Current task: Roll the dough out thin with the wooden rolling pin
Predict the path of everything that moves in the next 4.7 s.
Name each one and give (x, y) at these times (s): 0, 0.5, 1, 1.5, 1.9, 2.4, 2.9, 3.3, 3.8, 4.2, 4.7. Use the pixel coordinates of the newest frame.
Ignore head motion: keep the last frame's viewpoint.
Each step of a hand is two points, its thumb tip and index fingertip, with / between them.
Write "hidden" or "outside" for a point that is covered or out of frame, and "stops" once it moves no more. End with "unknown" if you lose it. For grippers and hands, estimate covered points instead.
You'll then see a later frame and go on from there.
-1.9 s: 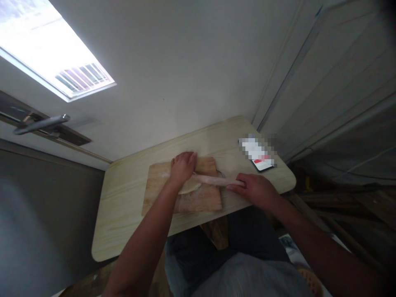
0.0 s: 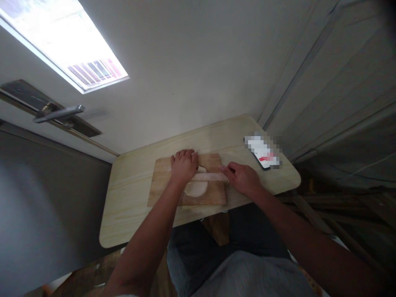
wooden rolling pin: (203, 177) (204, 172) (205, 169) (206, 167) (208, 170) (212, 177) (211, 173) (209, 168) (208, 172) (216, 173) (221, 169)
pale piece of dough: (197, 184) (197, 184) (197, 184) (197, 184) (197, 184) (197, 184) (197, 184) (197, 184) (197, 184) (198, 181) (204, 177)
left hand: (196, 156)/(195, 154) (196, 148)/(193, 151) (196, 146)/(192, 149) (195, 145)/(191, 149) (197, 151)/(193, 153) (199, 161)/(196, 159) (199, 157)/(195, 156) (198, 150)/(193, 150) (199, 154)/(196, 153) (194, 178)/(178, 167) (199, 190)/(196, 168)
right hand: (221, 168)/(229, 175) (224, 158)/(228, 168) (226, 152)/(228, 159) (226, 150)/(228, 156) (228, 156)/(230, 162) (230, 167)/(232, 174) (229, 162)/(230, 168) (226, 153)/(227, 160) (220, 161)/(227, 167) (226, 178)/(235, 183) (231, 175)/(239, 185)

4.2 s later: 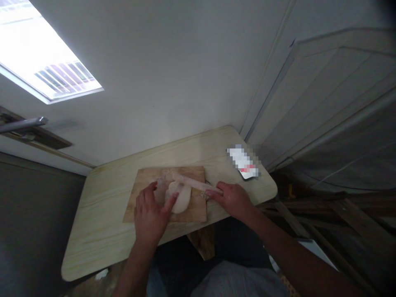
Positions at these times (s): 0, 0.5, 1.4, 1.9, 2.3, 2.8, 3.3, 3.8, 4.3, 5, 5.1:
wooden rolling pin: (199, 186) (203, 181) (204, 201) (208, 202) (209, 196) (213, 190) (213, 189) (195, 194) (185, 195) (185, 187) (184, 186)
pale piece of dough: (178, 196) (186, 191) (187, 195) (187, 195) (187, 195) (187, 195) (183, 193) (178, 197) stops
left hand: (175, 193)/(159, 182) (181, 205)/(178, 181) (181, 179)/(184, 170) (194, 177)/(194, 168) (200, 169)/(200, 161) (203, 160)/(201, 154) (171, 184)/(166, 188) (165, 194)/(163, 196) (158, 180)/(160, 177) (169, 175)/(169, 169) (169, 173)/(169, 167)
right hand: (208, 191)/(218, 196) (212, 189)/(222, 198) (218, 209)/(229, 215) (219, 210)/(231, 210) (222, 204)/(233, 204) (227, 194)/(238, 200) (229, 194)/(239, 207) (210, 198)/(221, 209) (195, 191)/(209, 194) (197, 174)/(204, 177) (200, 172)/(205, 177)

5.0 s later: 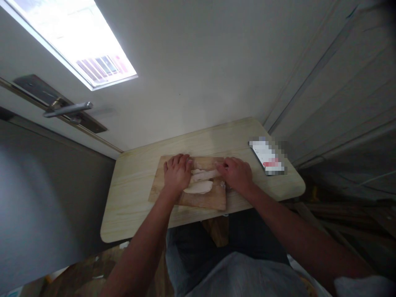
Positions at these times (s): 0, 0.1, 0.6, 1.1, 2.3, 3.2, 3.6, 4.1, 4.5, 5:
wooden rolling pin: (204, 176) (204, 174) (204, 170) (202, 169) (204, 168) (207, 171) (208, 174) (210, 180) (212, 183) (212, 186)
left hand: (190, 162)/(189, 157) (190, 160)/(189, 155) (188, 154)/(187, 151) (187, 150)/(186, 151) (191, 153)/(190, 151) (191, 159)/(191, 155) (192, 162)/(192, 158) (194, 170)/(192, 161) (195, 176)/(192, 166) (194, 186)/(189, 172)
right hand: (218, 164)/(224, 168) (220, 162)/(225, 167) (221, 155)/(223, 161) (221, 151)/(223, 153) (223, 155)/(224, 154) (224, 160)/(226, 161) (226, 165)/(227, 167) (229, 176)/(227, 172) (231, 184)/(229, 175) (227, 189)/(224, 177)

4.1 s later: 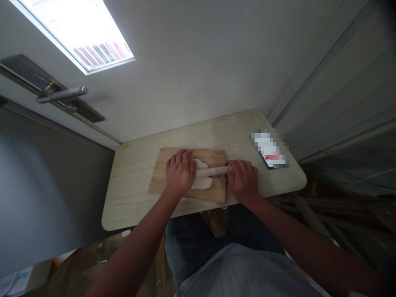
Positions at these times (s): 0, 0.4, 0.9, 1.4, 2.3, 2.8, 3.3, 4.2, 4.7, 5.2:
wooden rolling pin: (210, 172) (212, 175) (211, 178) (207, 179) (209, 183) (219, 181) (226, 178) (225, 178) (225, 178) (216, 171)
pale piece of dough: (200, 177) (200, 177) (200, 177) (200, 177) (200, 177) (195, 178) (203, 184) (192, 171) (195, 173) (196, 172)
left hand: (193, 161)/(192, 153) (194, 167)/(192, 157) (194, 178)/(188, 163) (195, 177)/(187, 161) (198, 184)/(194, 166) (182, 176)/(178, 168) (194, 176)/(189, 166) (200, 186)/(201, 182) (207, 199)/(207, 186) (194, 176)/(183, 166)
right hand: (229, 168)/(228, 164) (232, 176)/(229, 167) (227, 181)/(224, 169) (210, 185)/(215, 166) (214, 192)/(215, 178) (229, 197)/(231, 193) (235, 195)/(236, 194) (236, 194)/(236, 193) (236, 194)/(236, 193) (229, 188)/(230, 189)

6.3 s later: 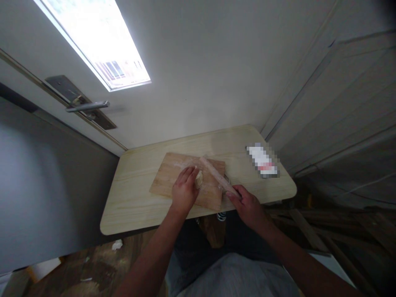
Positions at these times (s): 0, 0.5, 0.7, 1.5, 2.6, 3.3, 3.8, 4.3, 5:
wooden rolling pin: (220, 177) (219, 178) (218, 178) (192, 171) (201, 173) (202, 170) (201, 174) (202, 178) (207, 172)
pale piece of dough: (197, 177) (193, 178) (192, 180) (185, 190) (191, 184) stops
left hand: (192, 183)/(200, 170) (212, 190)/(203, 171) (215, 194)/(202, 172) (192, 191)/(194, 188) (194, 158)/(193, 153) (193, 154)/(192, 149) (192, 160)/(190, 153) (191, 165)/(189, 156) (177, 175)/(173, 170)
right hand: (229, 193)/(229, 193) (228, 193)/(229, 193) (228, 194)/(229, 193) (202, 181)/(203, 177) (210, 170)/(211, 163) (211, 163)/(212, 154) (210, 171)/(212, 161) (210, 178)/(213, 167) (217, 183)/(220, 180)

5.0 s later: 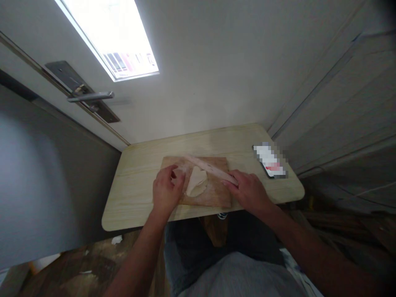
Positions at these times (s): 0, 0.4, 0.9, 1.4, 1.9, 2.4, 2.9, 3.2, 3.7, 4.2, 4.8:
wooden rolling pin: (213, 170) (214, 182) (214, 187) (221, 189) (223, 185) (225, 180) (226, 182) (226, 183) (227, 184) (225, 178) (223, 172)
pale piece of dough: (196, 181) (198, 182) (212, 186) stops
left hand: (183, 173)/(178, 167) (210, 192)/(201, 179) (194, 164)/(194, 161) (216, 163)/(215, 161) (215, 160)/(212, 160) (216, 156)/(214, 151) (215, 160)/(214, 154) (214, 165)/(214, 157) (213, 170)/(213, 163) (212, 168)/(210, 162) (213, 159)/(210, 152)
right hand: (223, 182)/(227, 178) (226, 197)/(228, 199) (231, 206)/(232, 204) (235, 198)/(236, 198) (239, 184)/(241, 188) (243, 175)/(246, 183) (243, 179)/(248, 187) (243, 182)/(247, 189) (243, 184)/(245, 188) (241, 173)/(242, 176) (239, 163)/(240, 166)

